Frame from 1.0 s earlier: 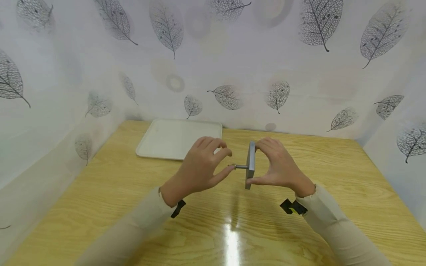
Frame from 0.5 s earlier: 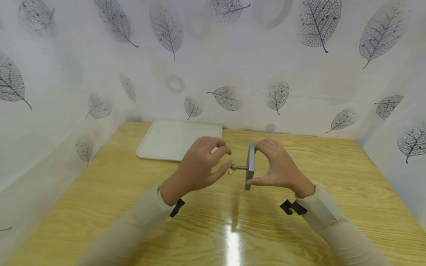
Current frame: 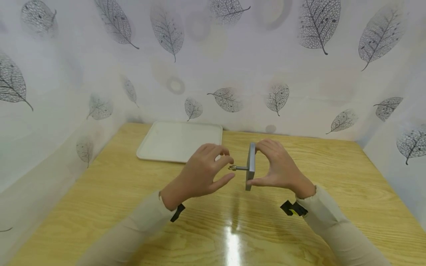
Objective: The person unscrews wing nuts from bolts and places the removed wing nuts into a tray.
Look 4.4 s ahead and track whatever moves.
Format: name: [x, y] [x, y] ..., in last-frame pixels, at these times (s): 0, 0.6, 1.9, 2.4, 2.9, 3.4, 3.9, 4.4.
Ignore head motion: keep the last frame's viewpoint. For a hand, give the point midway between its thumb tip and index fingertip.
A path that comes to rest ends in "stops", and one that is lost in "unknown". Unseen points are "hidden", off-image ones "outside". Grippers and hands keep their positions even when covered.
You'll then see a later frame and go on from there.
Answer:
left hand: [232, 169] [229, 163] [230, 162] [231, 172] [231, 161] [231, 167] [231, 168] [230, 159]

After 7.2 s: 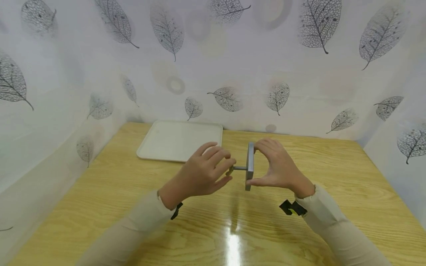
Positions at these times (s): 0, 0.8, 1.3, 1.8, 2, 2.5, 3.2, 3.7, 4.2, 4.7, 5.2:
brass wing nut: [230, 169] [230, 168] [230, 168] [231, 169] [230, 168] [230, 168] [230, 167] [229, 168] [231, 170] [230, 166] [224, 161]
left hand: [232, 169] [231, 170] [231, 166] [232, 168] [233, 168] [234, 169] [233, 167] [232, 169] [232, 173] [234, 165] [228, 162]

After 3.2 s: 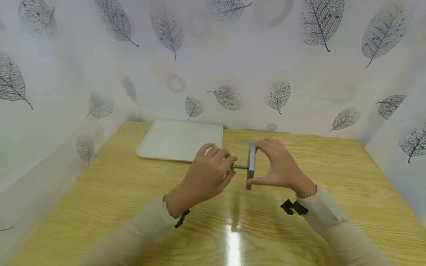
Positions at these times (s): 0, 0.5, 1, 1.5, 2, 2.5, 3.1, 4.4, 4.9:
brass wing nut: [231, 167] [230, 168] [232, 170] [231, 166] [225, 160] [230, 168] stops

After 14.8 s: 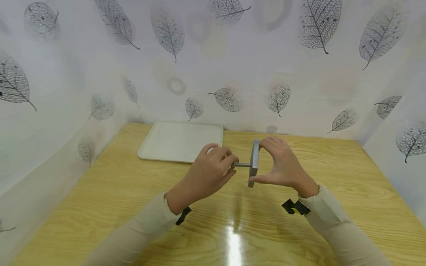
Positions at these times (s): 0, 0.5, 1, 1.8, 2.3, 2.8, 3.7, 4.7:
brass wing nut: [232, 166] [232, 165] [232, 163] [233, 164] [226, 163] [209, 167] hidden [171, 141]
left hand: [235, 167] [235, 166] [234, 165] [235, 165] [229, 164] [210, 170] [178, 148] [168, 145]

